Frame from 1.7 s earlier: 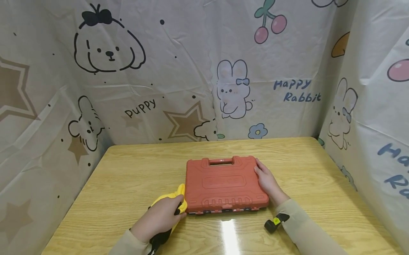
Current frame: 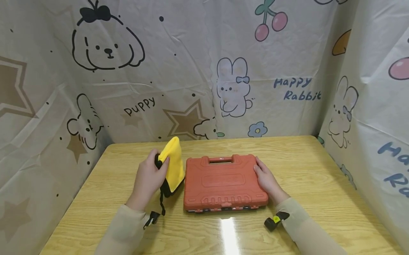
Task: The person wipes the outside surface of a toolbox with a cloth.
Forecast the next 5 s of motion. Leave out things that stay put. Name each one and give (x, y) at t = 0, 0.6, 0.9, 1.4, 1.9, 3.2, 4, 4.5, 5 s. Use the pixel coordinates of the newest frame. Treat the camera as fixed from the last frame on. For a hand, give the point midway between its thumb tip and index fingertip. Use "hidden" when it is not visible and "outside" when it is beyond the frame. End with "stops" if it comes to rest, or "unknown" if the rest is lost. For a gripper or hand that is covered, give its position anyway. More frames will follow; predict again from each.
yellow cloth with black trim: (171, 166) (187, 161) (197, 164) (212, 172) (218, 179) (241, 169) (276, 146) (283, 147) (289, 149)
left hand: (165, 157) (174, 148) (182, 150) (196, 154) (204, 159) (208, 155) (214, 154) (215, 157) (217, 161)
right hand: (250, 159) (250, 159) (250, 155) (227, 154) (219, 161) (244, 153) (281, 138) unknown

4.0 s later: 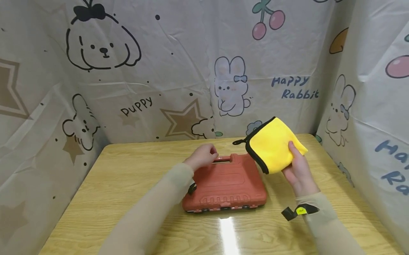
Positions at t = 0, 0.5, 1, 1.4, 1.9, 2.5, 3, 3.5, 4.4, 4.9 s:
red and black plastic toolbox: (224, 183) (224, 183) (224, 183) (224, 183) (222, 183) (223, 173) (221, 162) (221, 153) (221, 156) (223, 168)
yellow cloth with black trim: (274, 145) (281, 147) (288, 148) (288, 149) (288, 150) stops
left hand: (212, 154) (214, 156) (215, 161) (213, 160) (211, 159) (213, 147) (214, 137) (213, 134) (219, 148) (222, 171)

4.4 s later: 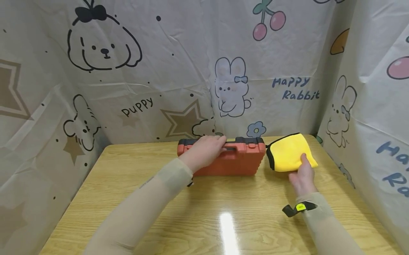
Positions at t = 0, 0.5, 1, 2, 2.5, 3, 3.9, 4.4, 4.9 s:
red and black plastic toolbox: (222, 157) (223, 168) (224, 180) (226, 188) (226, 189) (225, 189) (226, 188) (225, 185) (225, 185)
left hand: (220, 149) (222, 172) (222, 199) (225, 211) (229, 211) (203, 174) (192, 166) (192, 163) (188, 162)

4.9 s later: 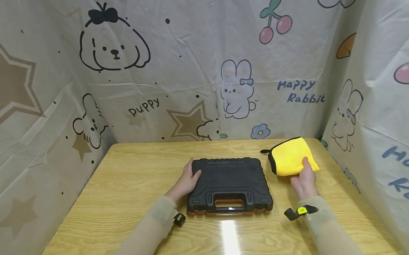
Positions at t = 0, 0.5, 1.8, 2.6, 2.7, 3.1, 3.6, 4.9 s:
yellow cloth with black trim: (292, 157) (292, 155) (241, 142) (212, 155) (211, 155) (210, 157) (208, 160) (211, 183)
right hand: (297, 154) (298, 152) (236, 138) (201, 159) (199, 159) (196, 162) (195, 166) (196, 192)

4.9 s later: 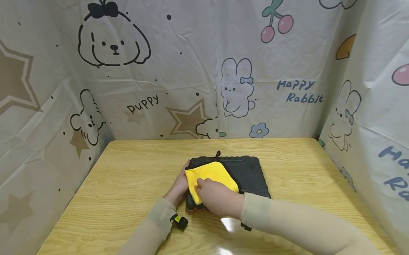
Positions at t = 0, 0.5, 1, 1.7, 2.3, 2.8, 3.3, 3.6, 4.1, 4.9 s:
yellow cloth with black trim: (211, 181) (211, 188) (211, 192) (213, 179) (217, 162) (222, 156) (226, 156) (226, 159) (227, 167) (228, 188)
right hand: (196, 190) (197, 199) (197, 203) (199, 189) (203, 169) (207, 159) (211, 156) (212, 161) (213, 175) (215, 198)

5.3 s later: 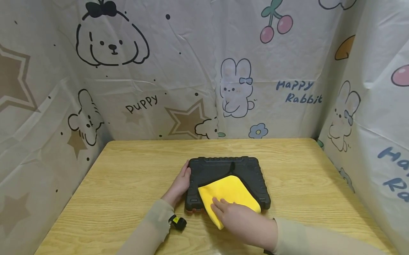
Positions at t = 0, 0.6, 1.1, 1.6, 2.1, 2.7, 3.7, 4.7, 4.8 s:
yellow cloth with black trim: (228, 199) (227, 194) (231, 179) (235, 161) (238, 158) (240, 166) (251, 195) (251, 192) (251, 190)
right hand: (214, 210) (214, 204) (218, 186) (222, 167) (223, 161) (226, 172) (239, 203) (239, 198) (238, 195)

